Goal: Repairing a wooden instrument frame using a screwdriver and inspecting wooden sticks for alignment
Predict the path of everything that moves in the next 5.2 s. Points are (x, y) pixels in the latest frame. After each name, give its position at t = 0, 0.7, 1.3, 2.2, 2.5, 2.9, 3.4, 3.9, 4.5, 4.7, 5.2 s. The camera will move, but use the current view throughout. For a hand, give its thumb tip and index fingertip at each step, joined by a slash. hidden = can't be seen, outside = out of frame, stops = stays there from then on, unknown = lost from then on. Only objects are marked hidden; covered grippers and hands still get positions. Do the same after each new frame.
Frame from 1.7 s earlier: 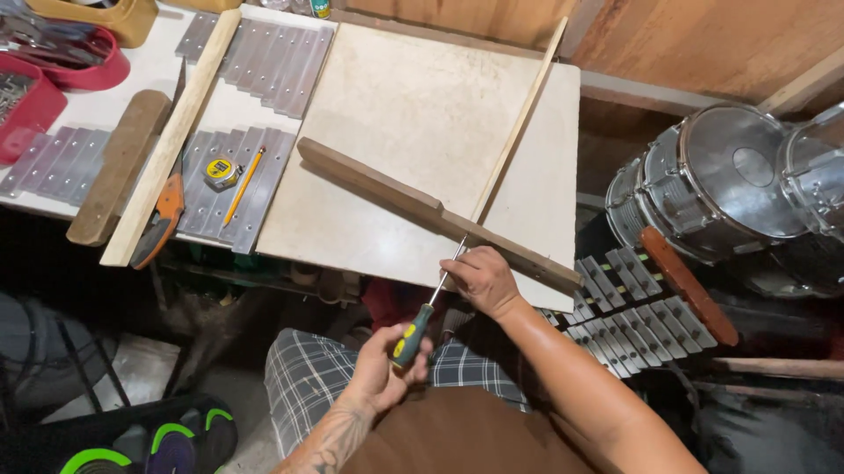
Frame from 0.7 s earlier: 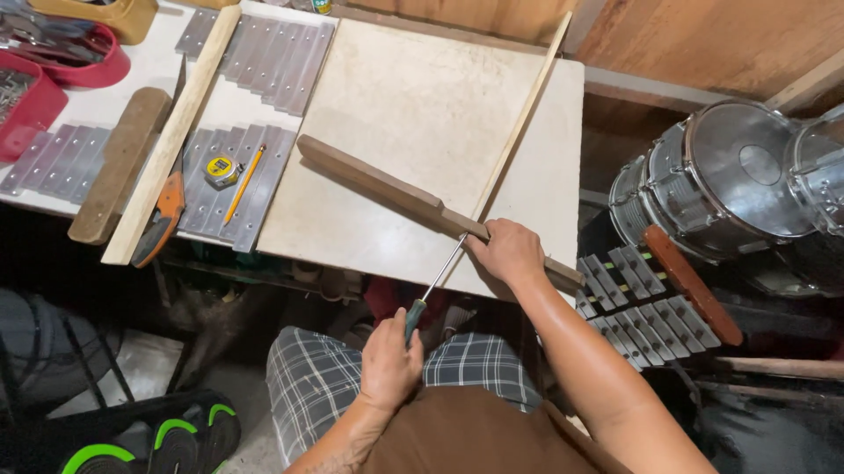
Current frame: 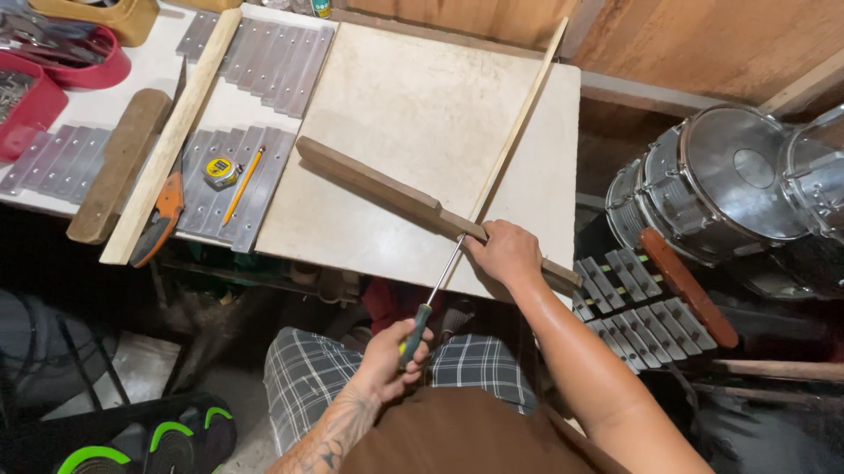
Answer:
left hand: (412, 322)/(427, 336) (402, 321)/(421, 317) (413, 321)/(403, 306) (414, 324)/(407, 314) (415, 324)/(408, 315) (414, 325)/(407, 317) (406, 317)/(416, 324) (416, 318)/(405, 305) (402, 309)/(415, 312) (404, 310)/(423, 322) (408, 317)/(425, 328)
right hand: (464, 236)/(487, 248) (467, 243)/(481, 238) (466, 243)/(483, 241) (457, 252)/(486, 242) stops

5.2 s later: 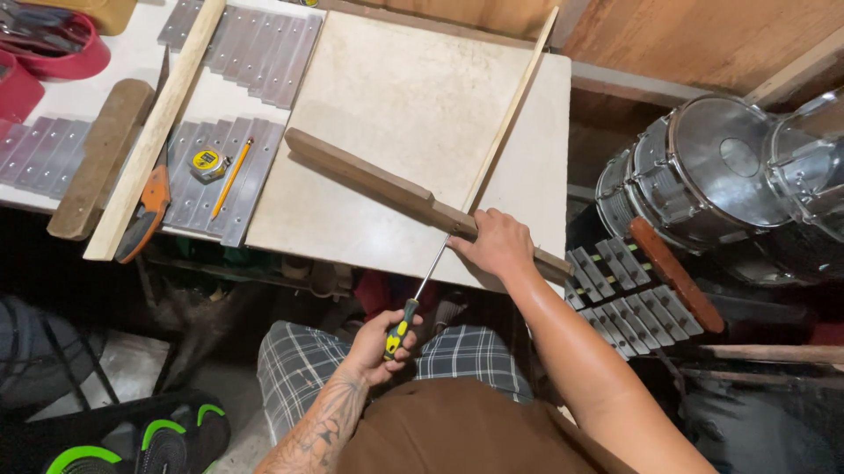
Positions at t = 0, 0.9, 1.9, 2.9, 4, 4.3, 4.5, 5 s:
left hand: (402, 310)/(419, 320) (399, 308)/(420, 318) (404, 309)/(416, 314) (405, 319)/(417, 322) (404, 323)/(423, 337) (411, 328)/(397, 309) (388, 315)/(414, 319) (411, 329)/(396, 318)
right hand: (451, 243)/(480, 235) (455, 242)/(480, 233) (454, 244)/(479, 232) (436, 252)/(441, 274) (438, 239)/(439, 256) stops

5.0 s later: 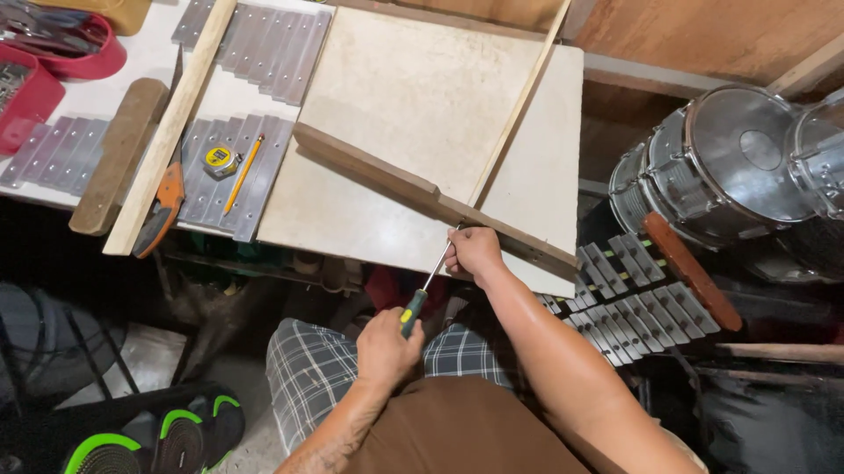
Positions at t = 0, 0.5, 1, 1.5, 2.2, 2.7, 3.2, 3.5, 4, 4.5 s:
left hand: (419, 322)/(404, 311) (417, 321)/(405, 323) (420, 323)/(411, 315) (415, 319)/(402, 308) (415, 320)/(402, 306) (411, 316)/(409, 311) (401, 307)/(422, 324) (419, 324)/(404, 308) (407, 309)/(424, 330) (415, 316)/(403, 295)

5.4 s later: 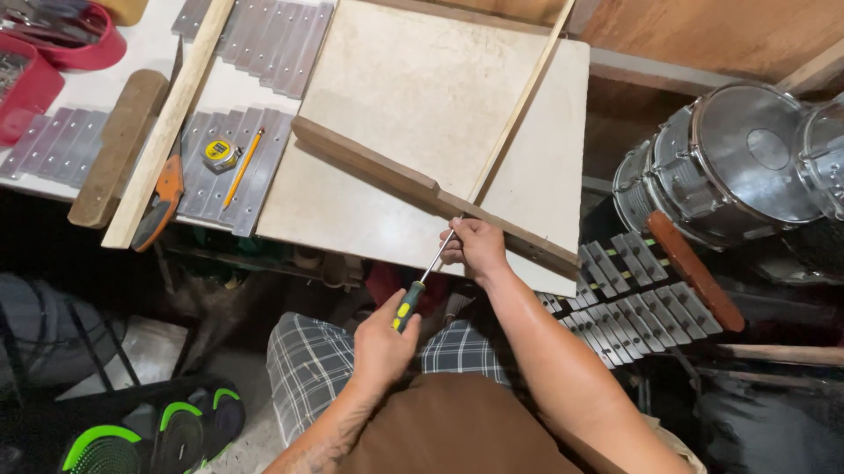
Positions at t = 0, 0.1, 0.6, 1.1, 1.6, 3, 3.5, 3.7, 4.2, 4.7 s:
left hand: (419, 317)/(405, 290) (405, 311)/(412, 301) (415, 318)/(403, 292) (418, 328)/(407, 311) (417, 322)/(410, 306) (407, 303)/(419, 312) (414, 317)/(401, 306) (413, 315)/(404, 302) (414, 312)/(407, 302) (407, 300)/(416, 314)
right hand: (455, 222)/(450, 227) (454, 220)/(449, 226) (456, 218)/(449, 223) (442, 237)/(443, 248) (444, 234)/(446, 244) (444, 228)/(447, 234) (442, 234)/(446, 241) (445, 229)/(449, 234) stops

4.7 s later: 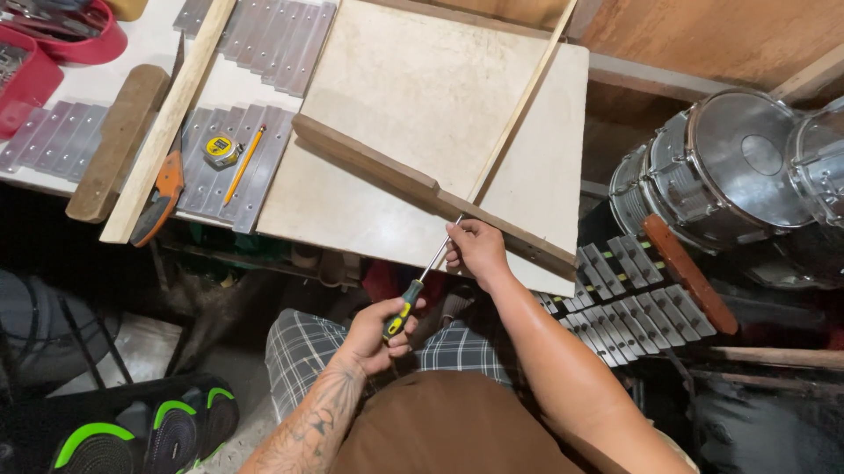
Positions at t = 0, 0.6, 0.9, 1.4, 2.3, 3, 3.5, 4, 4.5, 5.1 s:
green and yellow screwdriver: (419, 280) (420, 283) (421, 283) (359, 298) (343, 303) (277, 282) (318, 236) (290, 271) (276, 266) (288, 269)
wooden frame of dark rail and pale stick: (435, 195) (435, 195) (435, 195) (436, 197) (456, 218) (445, 230) stops
left hand: (407, 300)/(416, 313) (399, 300)/(415, 300) (418, 311)/(408, 292) (353, 327)/(347, 313) (337, 330)/(329, 319) (281, 311)/(265, 297) (320, 263)/(306, 252) (289, 302)/(279, 290) (277, 297)/(268, 285) (286, 299)/(278, 287)
right hand: (445, 225)/(449, 231) (451, 225)/(448, 232) (449, 225)/(447, 232) (495, 238)/(505, 223) (544, 243)/(540, 236) (520, 261)/(528, 239) (485, 184)/(523, 168) (486, 177)/(512, 144) (491, 183)/(514, 147) (512, 157)/(541, 149)

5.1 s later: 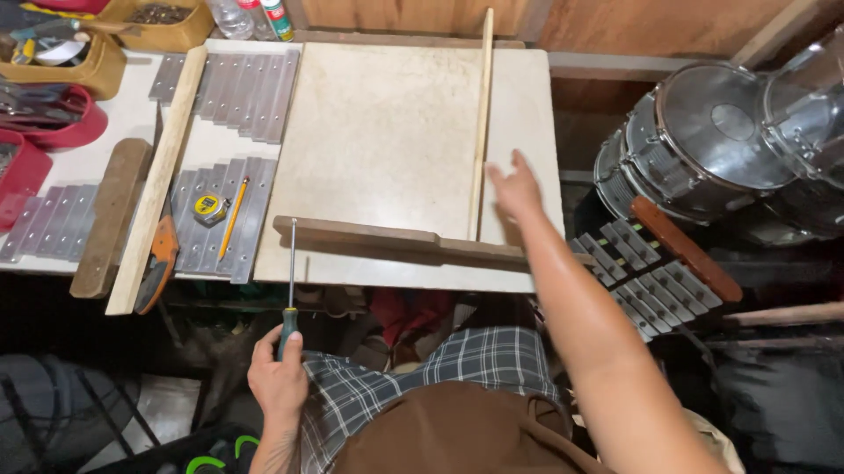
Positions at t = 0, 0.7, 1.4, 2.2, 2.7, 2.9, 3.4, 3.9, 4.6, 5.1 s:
green and yellow screwdriver: (290, 308) (323, 236) (282, 224) (176, 229) stops
left hand: (293, 337)/(284, 327) (332, 272)/(311, 253) (285, 252)/(267, 237) (187, 254)/(170, 242) (202, 252)/(185, 245) (196, 283)/(150, 284) (347, 367)/(312, 347) (324, 335)/(288, 332) (321, 441)/(339, 451) (357, 416)/(348, 388)
right hand: (489, 164)/(516, 151) (611, 279)/(621, 275) (612, 272)/(624, 265) (600, 347)/(614, 346) (590, 337)/(601, 334) (570, 326)/(593, 324) (466, 329)/(501, 337) (487, 297)/(494, 285) (546, 363)/(554, 345) (517, 365)/(508, 343)

